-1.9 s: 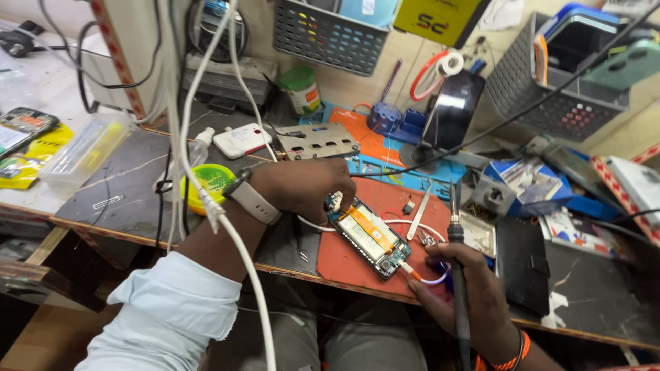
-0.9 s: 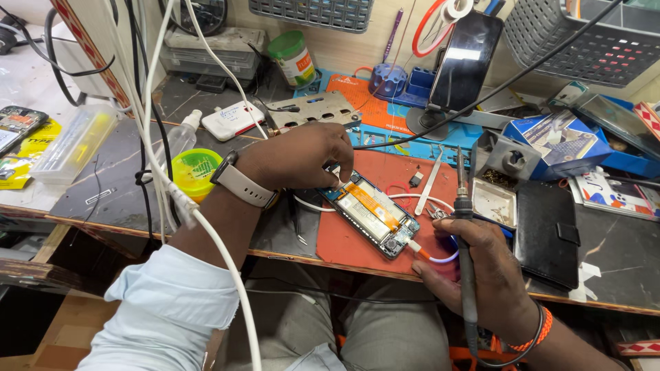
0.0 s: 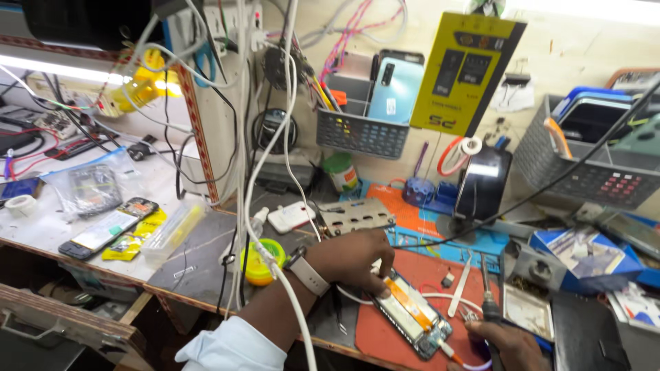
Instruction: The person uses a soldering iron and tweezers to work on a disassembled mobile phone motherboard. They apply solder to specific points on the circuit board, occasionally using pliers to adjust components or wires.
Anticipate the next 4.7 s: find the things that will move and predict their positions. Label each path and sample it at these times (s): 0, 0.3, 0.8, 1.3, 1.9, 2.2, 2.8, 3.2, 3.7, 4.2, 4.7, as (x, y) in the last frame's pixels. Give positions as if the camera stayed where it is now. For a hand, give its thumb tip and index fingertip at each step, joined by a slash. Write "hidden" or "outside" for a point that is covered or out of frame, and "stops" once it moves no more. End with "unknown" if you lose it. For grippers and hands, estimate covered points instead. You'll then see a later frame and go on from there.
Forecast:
grey digital soldering iron: (492, 328) (496, 326) (498, 369) (491, 359) (486, 355) (483, 354) (480, 353) (480, 355) (483, 357) (489, 350) (487, 328)
disassembled phone with orange flex cable: (410, 312) (412, 316) (412, 318) (404, 309) (396, 302) stops
round amber flux tub: hidden hidden hidden hidden (317, 298) (317, 298) (317, 298) (317, 298) (283, 270) (277, 255) (277, 255)
left hand: (381, 297)/(380, 276) (383, 301)/(380, 274) (387, 309)/(389, 276) (405, 290)/(394, 264) (405, 241)/(380, 234) (372, 211)/(359, 222) (315, 215)/(313, 233) (333, 322)/(310, 289) (282, 288)/(265, 263) (351, 295)/(330, 266) (338, 292)/(329, 268)
right hand: (459, 354)/(482, 327) (469, 353)/(479, 324) outside/(476, 331) (452, 368)/(473, 326) (448, 370)/(465, 322) outside/(463, 326) (443, 370)/(460, 325) (444, 369)/(461, 325) (448, 370)/(465, 331) (455, 362)/(475, 324) (452, 353)/(475, 316)

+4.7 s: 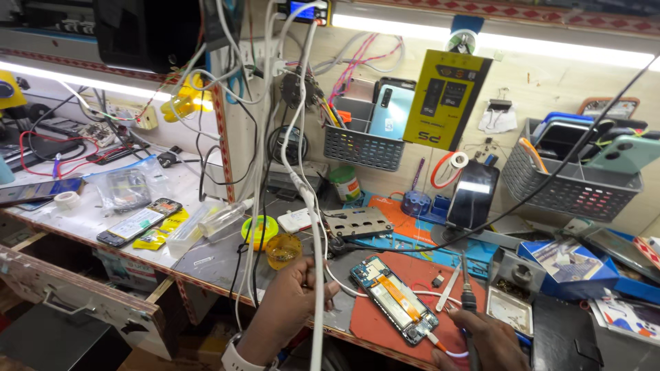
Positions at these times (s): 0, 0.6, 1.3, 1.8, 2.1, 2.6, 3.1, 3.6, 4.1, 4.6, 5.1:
grey digital soldering iron: (471, 325) (558, 321) (535, 341) (529, 360) (525, 342) (455, 309) (436, 317) (433, 316) (433, 330) (448, 317) (450, 309)
black tweezers: hidden hidden (381, 303) (389, 298) (390, 299) (381, 288) (378, 297) stops
left hand: (336, 287)/(328, 267) (368, 291)/(364, 279) (402, 314)/(397, 299) (409, 308)/(404, 294) (409, 310)/(405, 296) (397, 299)/(387, 283) (393, 309)/(387, 299) stops
right hand: (440, 348)/(461, 314) (529, 324)/(538, 309) (527, 341)/(536, 331) (523, 358)/(531, 351) (516, 338)/(523, 326) (432, 311)/(438, 290) (414, 320)/(415, 297) (412, 318)/(411, 300) (423, 331)/(410, 307) (417, 315)/(419, 294) (416, 311)/(425, 289)

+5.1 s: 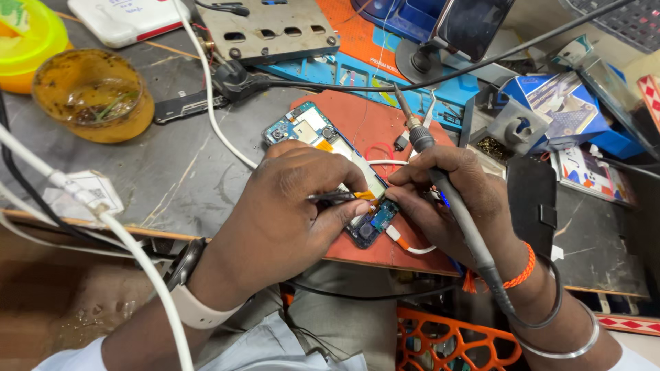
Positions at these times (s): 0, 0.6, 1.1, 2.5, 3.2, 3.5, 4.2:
grey digital soldering iron: (452, 199) (461, 210) (471, 249) (514, 278) (491, 273) (488, 279) (484, 270)
black tweezers: (332, 197) (337, 196) (339, 202) (347, 226) outside outside hidden
disassembled phone with orange flex cable: (332, 171) (332, 169) (337, 180) (345, 189) (338, 188) stops
white charging cable with orange plug: (387, 162) (387, 162) (397, 165) (415, 189) stops
left hand: (365, 211)/(354, 193) (366, 212)/(360, 193) (366, 217)/(360, 199) (380, 250)/(370, 231) outside outside outside
right hand: (389, 192)/(415, 163) (409, 188)/(434, 168) (408, 244)/(444, 206) (452, 263)/(501, 237) (433, 259)/(486, 234) (431, 259)/(485, 235) (429, 258)/(478, 232)

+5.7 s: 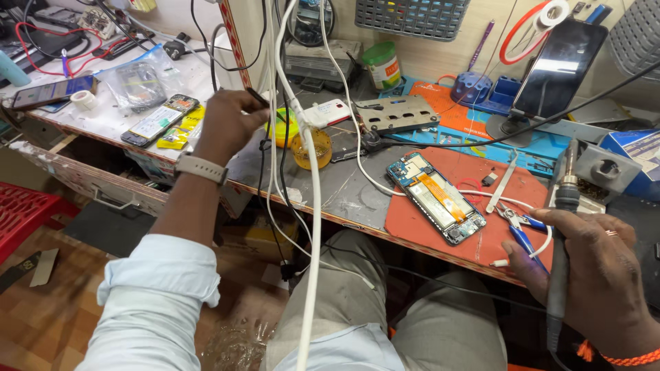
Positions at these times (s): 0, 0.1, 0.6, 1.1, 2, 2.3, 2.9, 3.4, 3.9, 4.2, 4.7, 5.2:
grey digital soldering iron: (561, 253) (562, 249) (580, 255) (623, 266) (581, 277) (583, 279) (584, 282) (599, 271) (629, 250) (598, 253) (603, 274) (599, 267)
black tweezers: (256, 97) (247, 96) (335, 144) (455, 211) (455, 211) (455, 211) (456, 212) (361, 183) (350, 180) (344, 178) stops
left hand: (270, 113)/(264, 108) (260, 112)/(257, 108) (312, 188)/(320, 182) (459, 220)/(448, 220) (460, 219)/(457, 215) (459, 221)/(458, 214) (461, 222)/(460, 215) (377, 192)/(370, 188) (370, 193)/(349, 185) (481, 201)/(472, 185) (480, 122)/(455, 96) (502, 109)/(506, 111)
right hand: (514, 249)/(546, 213) (514, 249)/(546, 212) (539, 238)/(561, 208) (566, 237)/(579, 226) (522, 257)/(531, 242) (523, 257)/(532, 244) (522, 260)/(529, 247) (542, 235)/(562, 222) (608, 221)/(609, 197) (555, 255)/(583, 220) (532, 296)/(603, 239) (534, 293)/(585, 230)

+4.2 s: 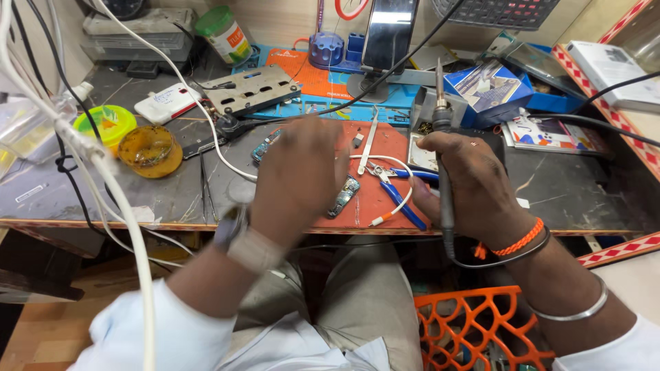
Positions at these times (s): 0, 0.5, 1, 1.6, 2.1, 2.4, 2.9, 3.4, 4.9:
grey digital soldering iron: (444, 170) (456, 185) (452, 180) (449, 166) (492, 151) (498, 173) (433, 116) (405, 92) (454, 99)
blue-handled cutting pliers: (395, 183) (395, 183) (395, 183) (395, 183) (449, 139) (503, 123) (382, 45) (357, 63) (371, 96)
thin copper desoldering wick: hidden hidden hidden hidden (351, 6) (358, 19) (355, 3) (359, 11) (358, 13)
left hand: (344, 150)/(331, 136) (334, 67)/(302, 43) (347, 48)/(353, 50) (347, 45)/(345, 52) (344, 43)/(344, 53) (348, 56)/(349, 63) (355, 53)/(368, 58) (362, 64)/(372, 69) (360, 55)/(369, 62)
right hand: (416, 182)/(426, 143) (410, 224)/(451, 154) (411, 221)/(437, 150) (424, 185)/(434, 146) (472, 172)/(484, 131) (505, 169)/(508, 138) (410, 109)/(427, 80) (368, 119)/(403, 37) (403, 148)/(424, 71)

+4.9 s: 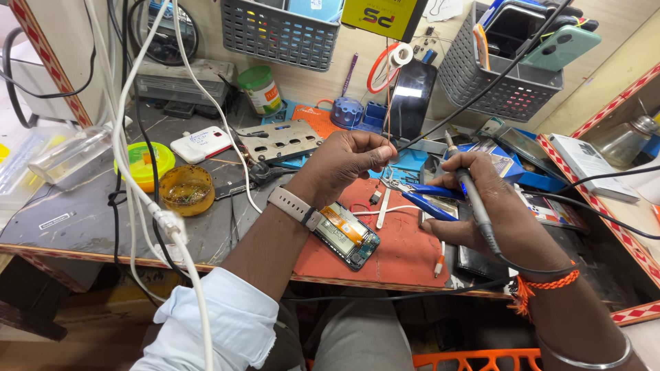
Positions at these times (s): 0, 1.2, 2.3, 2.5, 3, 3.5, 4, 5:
grey digital soldering iron: (471, 196) (480, 193) (449, 212) (449, 212) (470, 213) (449, 220) (447, 242) (484, 275)
blue-handled cutting pliers: (421, 194) (426, 184) (414, 194) (414, 195) (432, 208) (416, 228) (410, 228) (410, 228)
thin copper desoldering wick: (390, 118) (404, 130) (408, 130) (409, 130) hidden hidden hidden hidden
left hand: (391, 151)/(394, 155) (390, 175)/(390, 173) (378, 179)/(380, 177) (378, 180)/(380, 178) (371, 167)/(372, 171) (368, 202)/(367, 198) (358, 258)/(364, 250) (344, 239)/(346, 230)
right hand: (426, 231)/(446, 170) (424, 212)/(453, 163) (410, 224)/(429, 187) (415, 225)/(429, 187) (435, 238)/(451, 187) (414, 230)/(441, 195) (413, 249)/(430, 219) (448, 257)/(449, 241)

